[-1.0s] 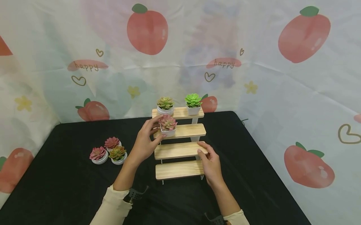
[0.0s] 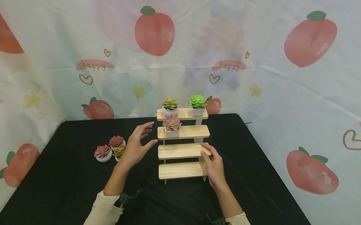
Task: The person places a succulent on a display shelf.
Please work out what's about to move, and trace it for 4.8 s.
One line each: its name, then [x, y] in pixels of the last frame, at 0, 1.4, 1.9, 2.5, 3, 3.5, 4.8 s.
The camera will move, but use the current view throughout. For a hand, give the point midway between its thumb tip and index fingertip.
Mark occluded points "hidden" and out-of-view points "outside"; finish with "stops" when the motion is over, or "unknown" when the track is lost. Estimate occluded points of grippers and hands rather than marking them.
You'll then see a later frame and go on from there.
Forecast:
left hand: [162, 132] [144, 140] [141, 142] [137, 145] [136, 147] [135, 148] [132, 152]

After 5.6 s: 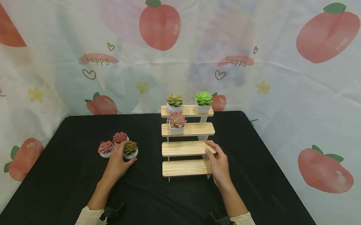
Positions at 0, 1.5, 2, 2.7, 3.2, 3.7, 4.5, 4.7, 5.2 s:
green-orange succulent in round white pot: [130, 150] [133, 146] [137, 144] [143, 143] [148, 142] [152, 142] [159, 144] [160, 144] [165, 144]
left hand: [140, 150] [144, 146] [147, 145] [154, 143] [158, 142] [163, 143] [169, 144] [170, 144] [175, 145]

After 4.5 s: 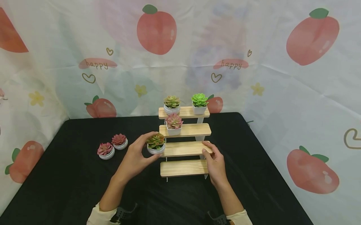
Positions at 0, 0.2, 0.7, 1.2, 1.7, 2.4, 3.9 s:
green-orange succulent in round white pot: [156, 144] [157, 144] [162, 144] [167, 145] [171, 145] [180, 144] [195, 140]
left hand: [166, 144] [168, 145] [172, 145] [177, 145] [181, 145] [190, 145] [204, 141]

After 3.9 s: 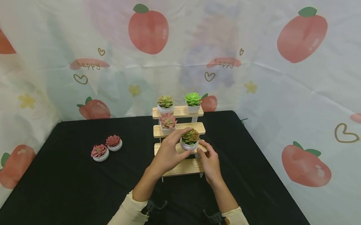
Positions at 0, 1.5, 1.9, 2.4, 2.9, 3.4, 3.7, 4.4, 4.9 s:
green-orange succulent in round white pot: [190, 139] [194, 131] [195, 130] [197, 128] [197, 126] stops
left hand: [198, 140] [203, 131] [204, 129] [205, 128] [205, 125] [205, 124] [206, 124] [204, 125] [201, 130]

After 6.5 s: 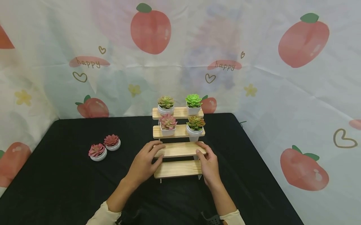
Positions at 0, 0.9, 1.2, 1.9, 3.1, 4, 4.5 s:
left hand: [171, 151] [136, 150] [123, 148] [111, 149] [105, 151] [105, 152] [107, 149]

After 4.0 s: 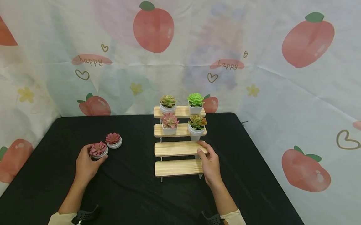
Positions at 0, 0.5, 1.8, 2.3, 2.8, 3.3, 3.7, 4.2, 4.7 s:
pink succulent in round white pot: [99, 150] [100, 147] [120, 145] [125, 146] [130, 145] [136, 144] [140, 144] [146, 144] [152, 144]
left hand: [106, 151] [108, 147] [129, 146] [134, 146] [138, 145] [144, 144] [149, 144] [154, 144] [160, 144]

